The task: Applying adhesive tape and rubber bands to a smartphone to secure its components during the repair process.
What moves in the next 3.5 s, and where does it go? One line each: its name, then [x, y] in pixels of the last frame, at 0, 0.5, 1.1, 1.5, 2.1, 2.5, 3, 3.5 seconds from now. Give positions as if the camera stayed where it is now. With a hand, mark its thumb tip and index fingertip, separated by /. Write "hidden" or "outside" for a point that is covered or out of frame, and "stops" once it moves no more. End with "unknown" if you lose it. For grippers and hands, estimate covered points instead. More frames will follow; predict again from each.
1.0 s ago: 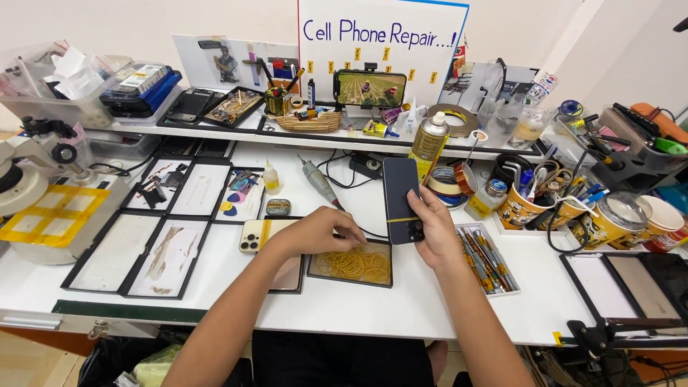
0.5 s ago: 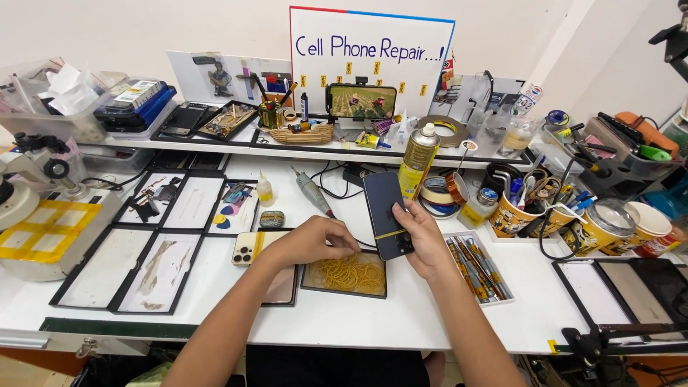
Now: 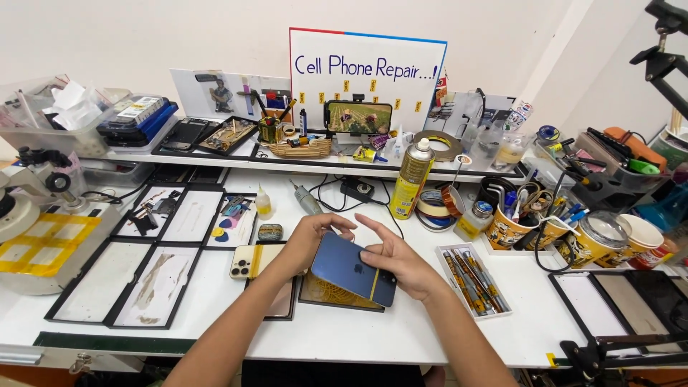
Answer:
dark blue smartphone: [354, 269] [348, 273] [359, 274] [358, 284] [376, 242] [377, 235] [398, 226] [370, 287]
thin yellow rubber band: hidden hidden hidden hidden [367, 231] [379, 246] [387, 252] [378, 286]
left hand: [351, 240]/[354, 227] [358, 236]/[359, 219] [347, 228]/[340, 210] [358, 245]/[353, 227] [350, 233]/[336, 215] [365, 242]/[367, 226] [375, 260]/[368, 280] [354, 230]/[364, 255]
right hand: [361, 258]/[356, 221] [353, 258]/[358, 255] [363, 253]/[368, 254] [356, 260]/[356, 257] [386, 228]/[386, 228] [393, 221]/[389, 222] [404, 212]/[400, 219] [361, 269]/[357, 266]

